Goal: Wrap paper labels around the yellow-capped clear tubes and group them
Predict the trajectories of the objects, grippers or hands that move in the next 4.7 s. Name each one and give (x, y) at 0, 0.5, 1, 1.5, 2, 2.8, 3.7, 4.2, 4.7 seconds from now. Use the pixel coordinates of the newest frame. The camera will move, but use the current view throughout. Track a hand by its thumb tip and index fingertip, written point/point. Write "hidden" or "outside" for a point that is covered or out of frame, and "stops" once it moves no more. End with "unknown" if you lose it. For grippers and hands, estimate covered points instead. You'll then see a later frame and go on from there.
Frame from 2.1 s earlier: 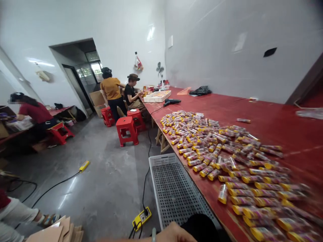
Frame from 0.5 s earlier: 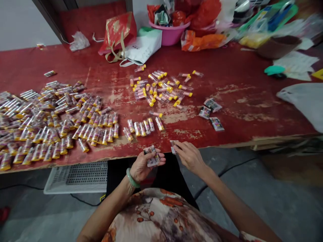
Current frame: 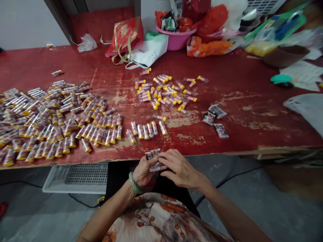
stack of printed labels: (154, 160) (146, 155) (143, 163) (136, 163) (139, 164) (140, 167) (136, 165) (138, 164) (143, 167)
yellow-capped clear tube: (183, 106) (182, 111) (166, 144) (157, 145) (153, 151) (153, 159) (159, 168) (175, 153) (162, 153)
left hand: (161, 156)/(161, 154) (155, 156)/(152, 151) (151, 159)/(150, 156) (149, 164)/(145, 163) (153, 166)/(150, 162) (153, 168)/(152, 164) (150, 160)/(145, 162) (153, 166)/(147, 162) (159, 172)/(154, 166)
right hand: (162, 168)/(158, 162) (183, 114)/(184, 115) (165, 144)/(163, 135) (156, 143)/(157, 136) (150, 151)/(148, 142) (149, 158)/(147, 149) (153, 171)/(159, 169) (172, 152)/(168, 146) (157, 155)/(157, 147)

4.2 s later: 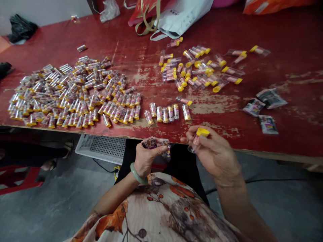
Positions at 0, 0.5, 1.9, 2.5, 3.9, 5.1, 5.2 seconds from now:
yellow-capped clear tube: (198, 139) (182, 136) (169, 163) (168, 160) (170, 148) stops
printed label sleeve: hidden hidden (169, 167) (168, 163) (171, 150) stops
left hand: (169, 148)/(163, 144) (176, 155)/(170, 149) (170, 153)/(169, 149) (170, 150)/(167, 146) (164, 140)/(161, 139) (169, 142)/(166, 135) (169, 142)/(165, 136)
right hand: (195, 137)/(191, 131) (177, 138)/(178, 130) (174, 156)/(169, 150) (171, 152)/(168, 152) (178, 162)/(176, 149) (172, 161)/(172, 151) (172, 160)/(173, 151)

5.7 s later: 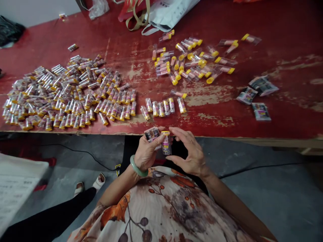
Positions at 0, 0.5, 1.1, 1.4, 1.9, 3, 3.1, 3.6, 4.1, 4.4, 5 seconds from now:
stack of printed labels: (152, 134) (150, 134) (148, 134) (148, 134) (150, 136) (151, 135) (151, 135) (162, 141) (162, 140) (164, 141) (164, 143)
yellow-capped clear tube: (166, 143) (166, 141) (165, 140) (166, 139) (165, 138) (164, 137) (165, 138) (173, 147) stops
printed label sleeve: (167, 145) (167, 143) (166, 142) (167, 141) (166, 140) (165, 139) (165, 140) (172, 151) stops
left hand: (167, 136)/(165, 129) (166, 135)/(161, 129) (165, 133)/(161, 130) (164, 135)/(159, 129) (167, 141)/(160, 129) (164, 136)/(161, 132) (164, 135)/(163, 132) (177, 146)/(177, 142) (177, 146)/(177, 143) (178, 149)/(178, 143) (179, 153)/(178, 145)
right hand: (168, 154)/(173, 130) (170, 152)/(173, 135) (172, 150)/(176, 137) (171, 149)/(173, 139) (168, 148)/(170, 140) (165, 149)/(168, 140) (172, 143)/(172, 137) (180, 139)/(179, 144) (179, 138)/(179, 143) (180, 138)/(182, 143) (183, 142)/(185, 148)

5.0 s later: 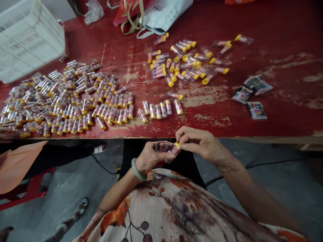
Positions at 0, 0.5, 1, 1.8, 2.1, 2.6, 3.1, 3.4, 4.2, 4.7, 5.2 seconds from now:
stack of printed labels: (161, 147) (158, 140) (155, 138) (150, 136) (150, 136) (152, 139) (152, 138) (152, 141) (159, 146) (161, 150) (162, 150)
yellow-capped clear tube: (173, 151) (199, 125) (183, 143) (177, 149) (175, 151) (178, 150) (173, 153) (173, 150) (172, 146) (174, 149) (174, 148)
printed label sleeve: (171, 155) (166, 139) (163, 136) (158, 132) (159, 132) (160, 133) (162, 139) (160, 136) (170, 140) (173, 144) (173, 143)
left hand: (177, 157)/(176, 148) (167, 137)/(164, 136) (161, 131)/(160, 130) (156, 127)/(156, 127) (157, 126)/(156, 128) (159, 127)/(158, 130) (162, 133)/(162, 136) (162, 137)/(164, 138) (175, 148)/(172, 146) (178, 152)/(176, 150) (178, 152)/(176, 148)
right hand: (181, 145)/(183, 150) (205, 121)/(205, 123) (190, 140)/(188, 140) (182, 155)/(183, 148) (179, 159)/(180, 154) (182, 156)/(185, 150) (172, 159)/(177, 155) (173, 156)/(176, 153) (180, 155)/(177, 154) (181, 158)/(180, 161) (180, 157)/(176, 152)

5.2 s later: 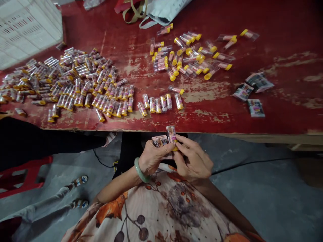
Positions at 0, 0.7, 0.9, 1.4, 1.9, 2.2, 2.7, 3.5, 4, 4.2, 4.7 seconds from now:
stack of printed labels: (160, 142) (160, 141) (162, 141) (161, 141) (160, 140) (160, 141) (159, 140) (147, 136) (144, 133) (145, 133) (149, 132)
yellow-capped clear tube: (173, 140) (173, 140) (175, 141) (174, 139) (175, 140) (174, 141) (172, 139) (177, 100) (182, 100) stops
yellow-capped clear tube: (177, 89) (177, 89) (177, 89) (177, 89) (177, 89) (177, 89) (177, 89) (177, 89) (177, 89) (176, 87) (189, 104)
printed label sleeve: (172, 135) (173, 136) (174, 137) (173, 135) (174, 136) (174, 136) (171, 134) (176, 98) (181, 99) stops
left hand: (176, 143)/(175, 140) (175, 144)/(180, 142) (176, 146)/(181, 143) (171, 140)/(177, 141) (177, 143)/(179, 140) (177, 144)/(179, 141) (173, 141)/(175, 141) (150, 129)/(155, 131) (150, 130)/(152, 129) (154, 129)/(155, 130) (159, 130)/(156, 128)
right hand: (177, 149)/(174, 144) (178, 149)/(184, 131) (178, 150)/(182, 130) (179, 148)/(179, 136) (178, 149)/(179, 142) (180, 150)/(178, 144) (177, 149)/(179, 140) (176, 104)/(170, 90) (183, 83)/(183, 83) (176, 86)/(180, 90) (189, 106)/(186, 103)

